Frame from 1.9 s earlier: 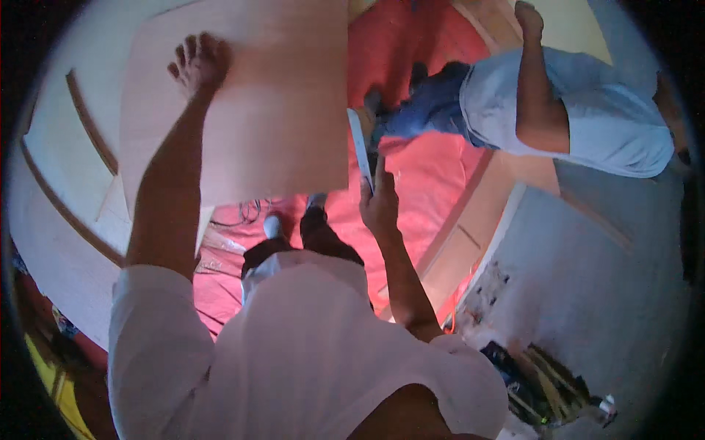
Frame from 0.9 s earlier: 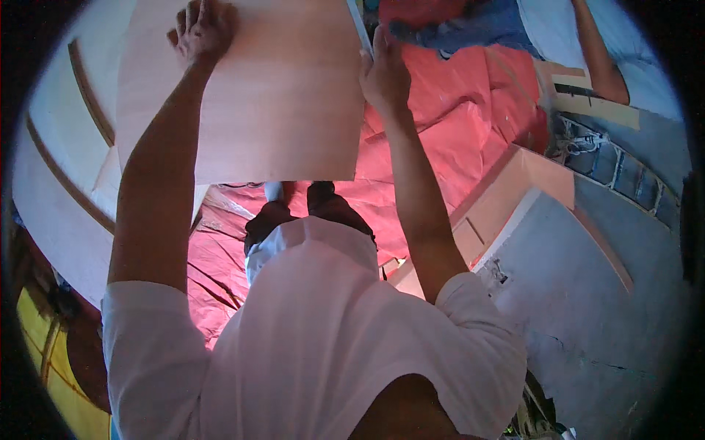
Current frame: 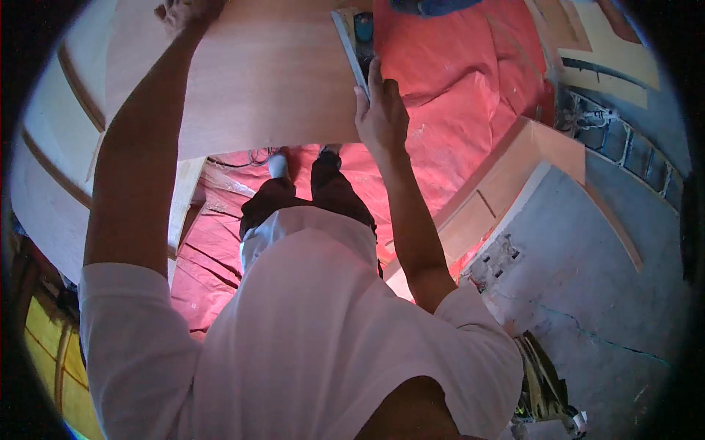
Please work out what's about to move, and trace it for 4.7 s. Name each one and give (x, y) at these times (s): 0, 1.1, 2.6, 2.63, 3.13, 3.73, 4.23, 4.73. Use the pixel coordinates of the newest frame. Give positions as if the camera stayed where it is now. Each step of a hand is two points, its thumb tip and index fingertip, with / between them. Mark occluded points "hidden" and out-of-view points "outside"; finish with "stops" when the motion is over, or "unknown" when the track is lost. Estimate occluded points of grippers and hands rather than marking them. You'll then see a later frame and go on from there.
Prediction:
wooden hand plane: (356, 53) (406, 137) (317, 38) (317, 38) (317, 38) (292, 33) (229, 3) (308, 74)
right hand: (359, 87)/(378, 56) (403, 164)/(427, 147) (367, 120)/(370, 122) (368, 121)/(370, 123) (388, 109)/(383, 109) (300, 57)/(307, 28) (246, 20)/outside (316, 82)/(309, 86)

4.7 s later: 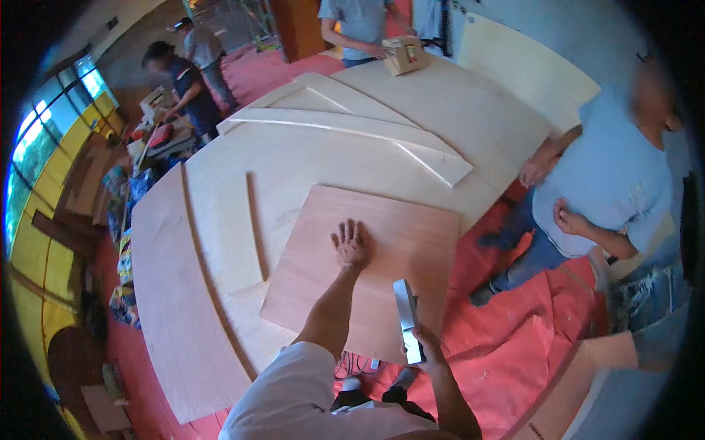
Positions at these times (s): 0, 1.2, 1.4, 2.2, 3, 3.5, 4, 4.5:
wooden hand plane: (409, 320) (410, 341) (418, 334) (414, 322) (453, 367) (440, 378) (437, 374) (440, 368)
right hand: (415, 327)/(408, 329) (428, 341)/(421, 329) (433, 319)/(427, 309) (397, 355)/(426, 325) (453, 378)/(454, 368) (446, 385)/(440, 375) (437, 384)/(436, 373) (445, 377)/(438, 370)

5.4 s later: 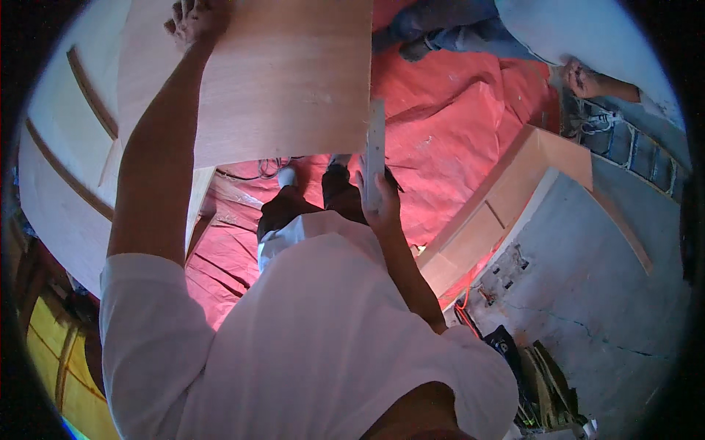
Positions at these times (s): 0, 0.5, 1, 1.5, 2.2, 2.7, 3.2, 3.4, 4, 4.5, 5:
wooden hand plane: (376, 154) (380, 151) (387, 43) (408, 14) (396, 221) (402, 219) (377, 139) (358, 162) (372, 120) (343, 105) (348, 94)
left hand: outside outside outside outside outside (356, 21)/(357, 1) (349, 132)/(360, 121) (351, 168)/(377, 178) (363, 184)/(365, 153) (341, 166)/(346, 124) (342, 132)/(340, 112)
right hand: (389, 160)/(376, 155) (384, 164)/(374, 152) (390, 52)/(383, 46) (415, 19)/(406, 7) (400, 223)/(401, 221) (400, 217)/(405, 215) (417, 174)/(408, 149) (403, 186)/(382, 153) (383, 146)/(352, 136) (359, 129)/(343, 117) (354, 158)/(356, 117)

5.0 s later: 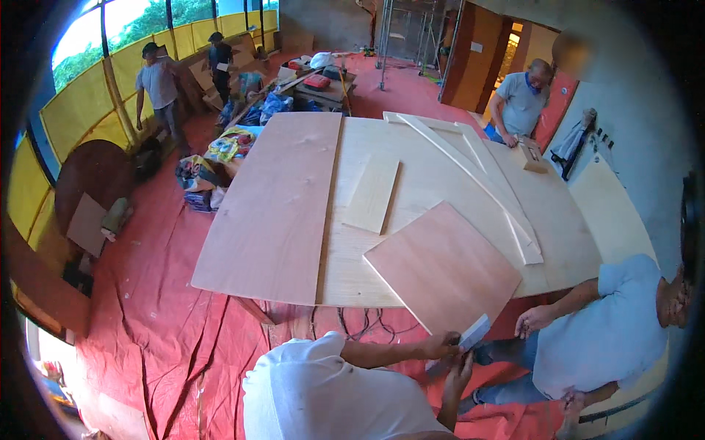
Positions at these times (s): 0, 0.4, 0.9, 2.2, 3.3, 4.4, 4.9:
wooden hand plane: (460, 344) (479, 316) (472, 326) (504, 358) (563, 401) stops
square plywood panel: (443, 267) (443, 267) (443, 267) (445, 276) (479, 230) (487, 222) (503, 229)
left hand: (463, 345)/(465, 340) (481, 323)/(474, 312) (458, 284)/(486, 300) (413, 311)/(417, 311) (510, 197)/(489, 212) (522, 181)/(506, 193) (538, 190)/(523, 202)
right hand: (464, 354)/(472, 344) (446, 343)/(465, 328) (450, 357)/(455, 344) (514, 360)/(513, 355) (501, 305)/(502, 302) (481, 299)/(491, 293) (497, 296)/(514, 296)

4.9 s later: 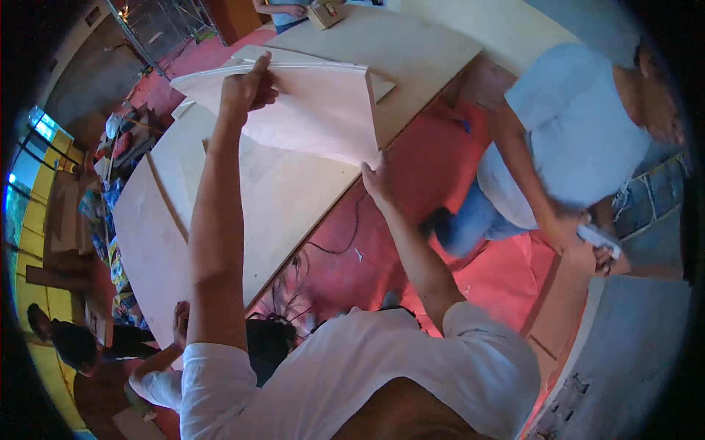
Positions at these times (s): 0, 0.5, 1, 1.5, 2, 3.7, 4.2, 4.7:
square plywood panel: (300, 108) (289, 114) (288, 113) (286, 113) (278, 112) (304, 101) (406, 131) (521, 307)
left hand: (269, 53)/(270, 77) (285, 90)/(277, 56) (285, 51)/(291, 77) (288, 55)/(289, 78) (285, 50)/(289, 74) (248, 57)/(255, 42) (406, 72)/(419, 61) (537, 258)/(548, 250)
right hand: (362, 161)/(381, 143) (381, 81)/(386, 65) (412, 72)/(412, 62) (397, 80)/(403, 66) (388, 64)/(395, 49) (410, 141)/(412, 141) (404, 367)/(406, 367) (384, 375)/(385, 375)

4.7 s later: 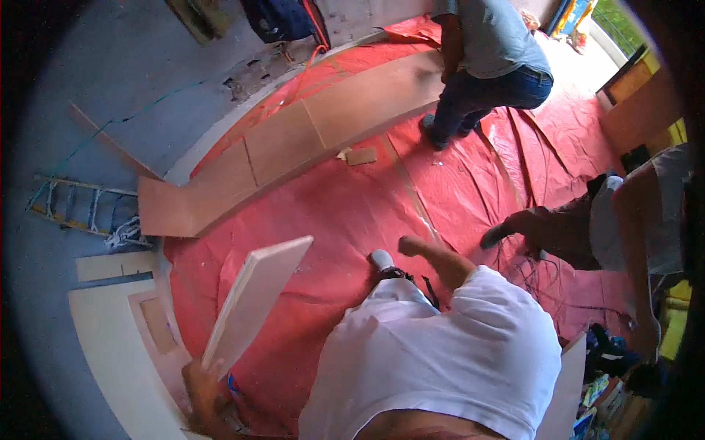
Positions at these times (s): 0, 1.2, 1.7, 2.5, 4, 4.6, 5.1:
square plywood panel: (245, 313) (310, 159) (358, 84) (453, 48) (468, 37) (468, 34) (464, 25)
left hand: (221, 366)/(209, 362) (292, 165)/(286, 160) (340, 82)/(335, 80) (407, 38)/(408, 37) (458, 64)/(457, 69) (450, 68)/(448, 74) (468, 34)/(458, 41)
right hand: (404, 251)/(403, 250) (404, 276)/(403, 278) (445, 149)/(464, 134) (478, 47)/(480, 41) (470, 31)/(472, 34) (486, 34)/(484, 31) (480, 35)/(481, 28)

